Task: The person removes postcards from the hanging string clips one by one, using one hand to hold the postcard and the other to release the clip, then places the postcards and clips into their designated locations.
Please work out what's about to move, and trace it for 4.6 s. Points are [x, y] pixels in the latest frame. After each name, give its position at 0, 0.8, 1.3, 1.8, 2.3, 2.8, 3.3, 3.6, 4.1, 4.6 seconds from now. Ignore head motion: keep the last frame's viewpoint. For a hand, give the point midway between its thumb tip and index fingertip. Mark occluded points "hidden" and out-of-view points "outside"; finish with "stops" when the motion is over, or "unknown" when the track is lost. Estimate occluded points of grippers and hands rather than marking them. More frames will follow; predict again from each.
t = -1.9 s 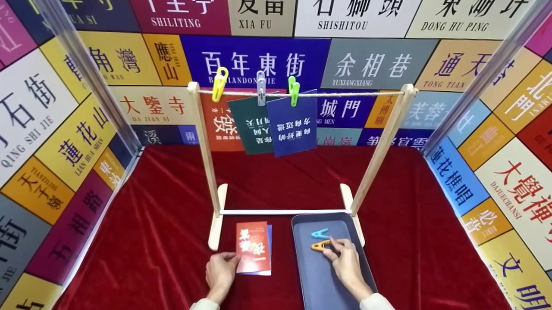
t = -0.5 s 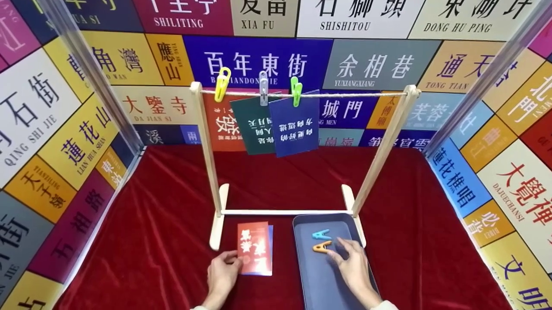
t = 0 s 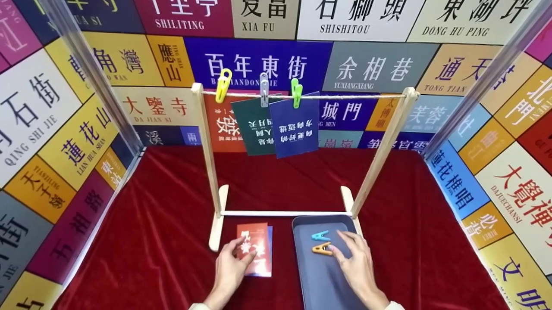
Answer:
left hand: [256, 241] [268, 213] [271, 193] [274, 178] [275, 169] [275, 159] [277, 153] [279, 151] [282, 143] [284, 141]
right hand: [339, 235] [338, 212] [336, 195] [328, 179] [328, 170] [327, 157] [325, 141] [326, 132] [319, 111] [306, 92]

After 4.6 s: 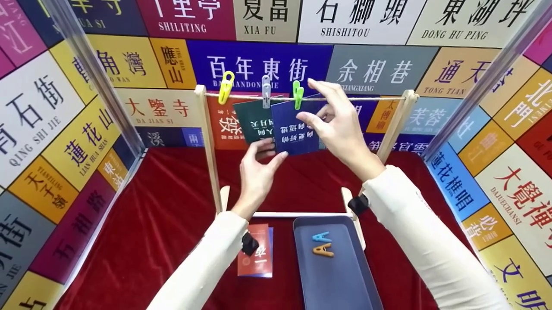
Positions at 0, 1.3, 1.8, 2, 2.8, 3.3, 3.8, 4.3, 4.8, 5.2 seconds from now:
blue postcard with white text: [297, 127] [297, 131] [300, 135] [301, 136] [290, 144] [288, 151] [287, 159] [283, 170] [279, 176] [277, 183]
green clothespin: [298, 95] [301, 98] [301, 92] [305, 89] [317, 103] [321, 115] [326, 128] [327, 141] [325, 154] [321, 166]
left hand: [285, 143] [286, 143] [290, 147] [290, 149] [280, 159] [277, 165] [276, 173] [271, 182] [269, 190] [266, 195]
right hand: [307, 93] [298, 85] [298, 75] [301, 71] [325, 92] [330, 108] [334, 124] [336, 137] [334, 149] [330, 160]

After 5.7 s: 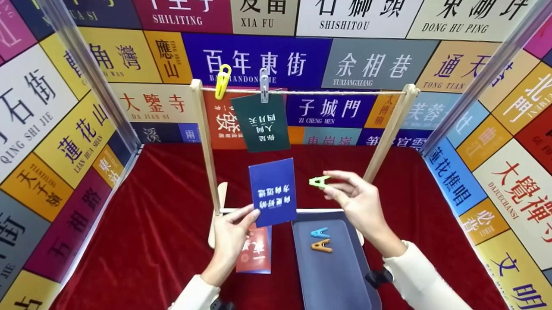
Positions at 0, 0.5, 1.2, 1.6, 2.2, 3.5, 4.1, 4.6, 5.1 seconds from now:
blue postcard with white text: [273, 192] [270, 200] [267, 221] [262, 230] [258, 241] [249, 250] stops
green clothespin: [321, 182] [325, 200] [323, 222] [325, 230] [322, 247] [325, 260] stops
left hand: [262, 203] [260, 211] [257, 229] [253, 237] [250, 246] [240, 250] [239, 251] [237, 250] [238, 245]
right hand: [330, 177] [334, 197] [333, 218] [335, 227] [332, 244] [333, 255] [334, 255] [334, 253] [329, 250]

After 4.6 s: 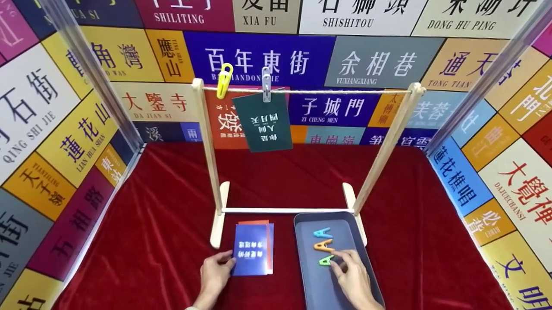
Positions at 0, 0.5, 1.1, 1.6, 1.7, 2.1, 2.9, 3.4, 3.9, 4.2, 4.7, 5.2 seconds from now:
left hand: [239, 250] [240, 246] [242, 241] [244, 235] [245, 233] [250, 228] [258, 214] [252, 201] [251, 188] [252, 180] [253, 171] [249, 161]
right hand: [336, 254] [332, 251] [328, 245] [327, 239] [327, 237] [321, 233] [319, 215] [316, 205] [311, 189] [307, 181] [301, 173] [294, 168]

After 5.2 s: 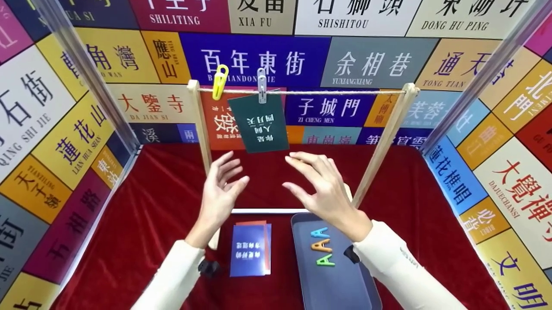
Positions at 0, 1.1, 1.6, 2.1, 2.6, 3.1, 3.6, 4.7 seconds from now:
dark green postcard: [260, 123] [260, 123] [260, 123] [259, 122] [260, 125] [260, 129] [261, 129] [256, 137]
pale gray clothespin: [261, 86] [261, 86] [261, 86] [261, 86] [262, 84] [262, 88] [263, 88] [276, 91]
left hand: [246, 162] [251, 148] [251, 144] [252, 144] [258, 147] [257, 151] [257, 151] [249, 161]
right hand: [290, 168] [276, 123] [269, 94] [262, 78] [260, 70] [260, 70] [261, 74] [277, 80]

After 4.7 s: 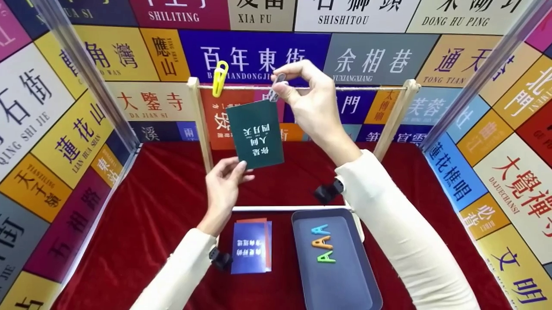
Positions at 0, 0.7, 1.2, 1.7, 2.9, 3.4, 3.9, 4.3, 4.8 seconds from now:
dark green postcard: [256, 134] [258, 140] [263, 148] [259, 155] [251, 177] [248, 187] [248, 200] [249, 216] [252, 228]
pale gray clothespin: [277, 88] [283, 103] [286, 117] [290, 130] [295, 173] [297, 195] [306, 212] [312, 226] [309, 243]
left hand: [250, 158] [252, 164] [256, 172] [251, 178] [244, 200] [240, 209] [237, 220] [239, 233] [242, 245]
right hand: [277, 76] [287, 94] [291, 108] [297, 123] [311, 168] [312, 190] [320, 207] [326, 221] [321, 239]

